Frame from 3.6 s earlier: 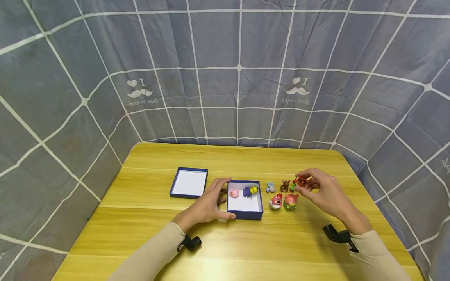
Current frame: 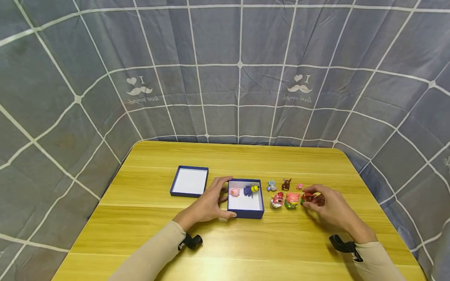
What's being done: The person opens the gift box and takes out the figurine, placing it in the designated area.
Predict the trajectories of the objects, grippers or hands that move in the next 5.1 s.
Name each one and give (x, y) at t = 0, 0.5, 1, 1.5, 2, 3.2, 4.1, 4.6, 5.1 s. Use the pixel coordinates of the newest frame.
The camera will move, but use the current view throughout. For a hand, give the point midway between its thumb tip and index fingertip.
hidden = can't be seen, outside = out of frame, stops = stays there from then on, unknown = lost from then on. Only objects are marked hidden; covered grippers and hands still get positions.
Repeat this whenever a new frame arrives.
blue and yellow figurine: (250, 190) (250, 190) (250, 190) (250, 190) (250, 190) (241, 202) (239, 201) stops
right hand: (301, 200) (301, 198) (307, 193) (288, 186) (255, 188) (239, 204) (235, 204) stops

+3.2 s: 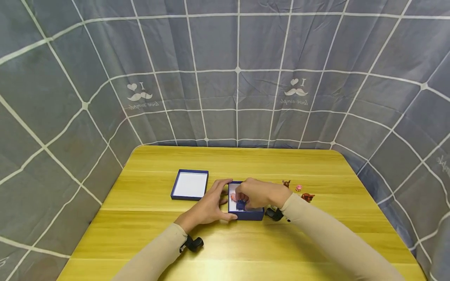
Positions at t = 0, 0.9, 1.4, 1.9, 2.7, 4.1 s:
blue and yellow figurine: (241, 204) (239, 203) (240, 200) (241, 200) (242, 198) (251, 201)
right hand: (240, 206) (235, 205) (235, 203) (234, 203) (239, 203) (249, 206)

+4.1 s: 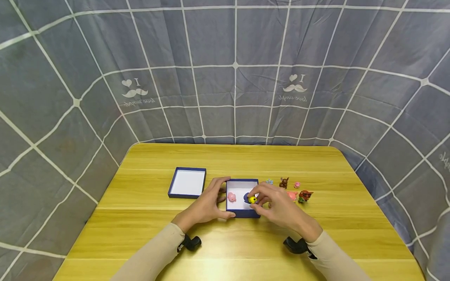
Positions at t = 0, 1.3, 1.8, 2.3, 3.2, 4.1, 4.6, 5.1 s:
blue and yellow figurine: (250, 199) (267, 204) (273, 205) (275, 212) (277, 218) (277, 219) stops
right hand: (247, 204) (267, 205) (272, 207) (274, 214) (274, 219) (275, 219) (276, 221) (278, 217)

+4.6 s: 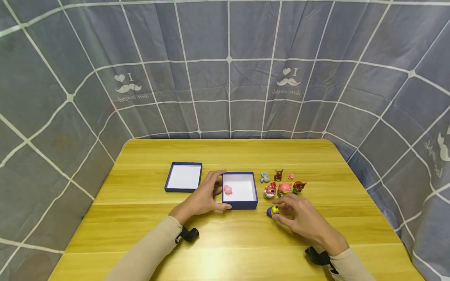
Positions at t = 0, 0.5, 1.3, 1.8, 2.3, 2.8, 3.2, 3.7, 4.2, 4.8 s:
small pale pink pig figurine: (228, 190) (228, 190) (228, 190) (228, 190) (228, 190) (228, 190) (228, 190) (228, 190) (229, 186) (234, 183)
right hand: (271, 212) (273, 208) (261, 197) (247, 189) (231, 186) (224, 191) (224, 193) (224, 192) (226, 187) (229, 183)

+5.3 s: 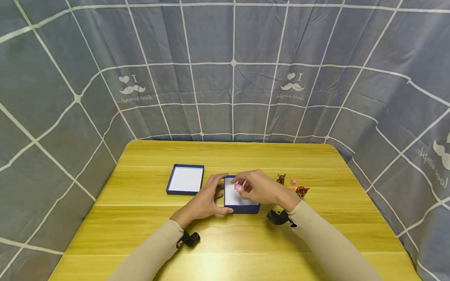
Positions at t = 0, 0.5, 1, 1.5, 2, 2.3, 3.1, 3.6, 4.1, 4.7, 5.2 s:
small pale pink pig figurine: (240, 188) (243, 190) (247, 192) (251, 194) (255, 195) (259, 194) (273, 199) (285, 201) (290, 208) (290, 213) (290, 214)
right hand: (233, 188) (237, 191) (243, 194) (245, 196) (248, 196) (252, 195) (268, 201) (280, 203) (286, 208) (284, 214) (285, 214)

